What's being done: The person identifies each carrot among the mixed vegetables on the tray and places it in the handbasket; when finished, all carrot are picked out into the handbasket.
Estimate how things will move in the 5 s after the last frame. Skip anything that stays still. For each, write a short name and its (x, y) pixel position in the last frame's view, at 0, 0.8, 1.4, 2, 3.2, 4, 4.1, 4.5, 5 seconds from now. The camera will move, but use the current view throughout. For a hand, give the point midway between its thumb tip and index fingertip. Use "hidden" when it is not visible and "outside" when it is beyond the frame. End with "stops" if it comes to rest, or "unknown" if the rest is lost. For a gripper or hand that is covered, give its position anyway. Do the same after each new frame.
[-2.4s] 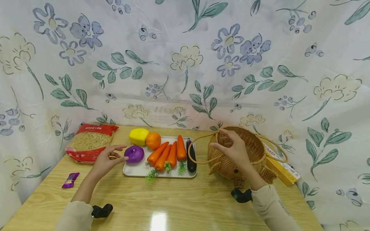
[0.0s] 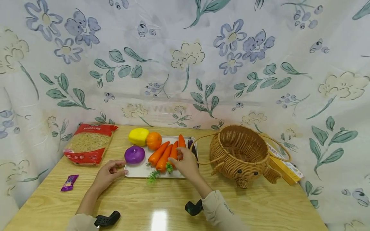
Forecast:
orange carrot with green leaves: (173, 154) (173, 154) (173, 152) (172, 149) (194, 134) (233, 125) (236, 125) (244, 129) (244, 132)
right hand: (167, 154) (166, 159) (166, 163) (169, 157) (195, 138) (235, 127) (238, 128) (247, 130) (248, 133)

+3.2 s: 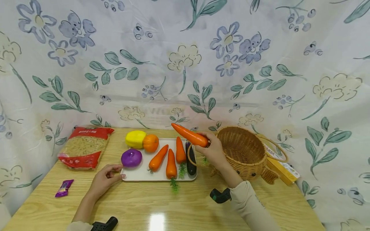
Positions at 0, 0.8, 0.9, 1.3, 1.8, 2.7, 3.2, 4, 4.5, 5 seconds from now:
orange carrot with green leaves: (191, 136) (230, 126) (233, 126) (241, 131) (242, 133) (233, 139) (231, 142) (231, 147) (232, 150) (234, 151)
right hand: (192, 140) (232, 129) (236, 129) (244, 132) (245, 134) (233, 139) (231, 142) (232, 150) (233, 148) (229, 142)

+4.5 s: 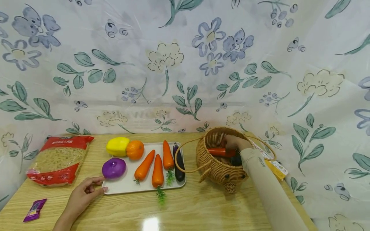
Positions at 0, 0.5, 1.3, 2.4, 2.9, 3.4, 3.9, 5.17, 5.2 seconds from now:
right hand: (221, 149) (217, 143) (199, 135) (155, 174) stops

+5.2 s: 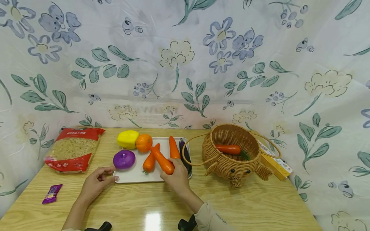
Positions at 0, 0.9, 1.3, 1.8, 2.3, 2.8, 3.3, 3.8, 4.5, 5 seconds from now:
orange carrot with green leaves: (162, 161) (173, 166) (174, 169) (185, 156) (204, 144) (217, 135) (229, 132) (233, 134) (227, 138) (225, 140)
right hand: (161, 167) (175, 170) (178, 172) (189, 159) (205, 148) (220, 139) (232, 135) (236, 136) (227, 139) (225, 142)

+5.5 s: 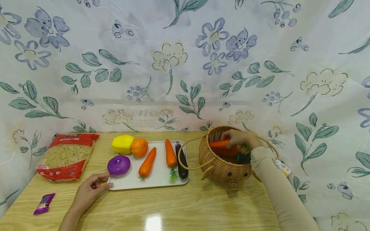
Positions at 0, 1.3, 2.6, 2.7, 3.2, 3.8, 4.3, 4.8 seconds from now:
orange carrot with green leaves: (221, 145) (220, 152) (223, 157) (223, 157) (226, 159) stops
right hand: (221, 146) (219, 153) (219, 154) (219, 155) (215, 145) (192, 137) (163, 151) (157, 155)

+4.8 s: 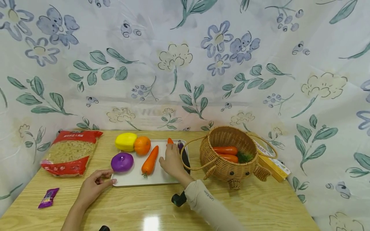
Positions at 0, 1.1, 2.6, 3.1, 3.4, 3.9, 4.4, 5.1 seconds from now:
orange carrot with green leaves: (171, 142) (168, 148) (154, 154) (166, 152) (176, 150) (191, 144) (209, 137) (227, 133)
right hand: (160, 153) (163, 155) (153, 159) (163, 156) (172, 153) (187, 147) (207, 140) (226, 135)

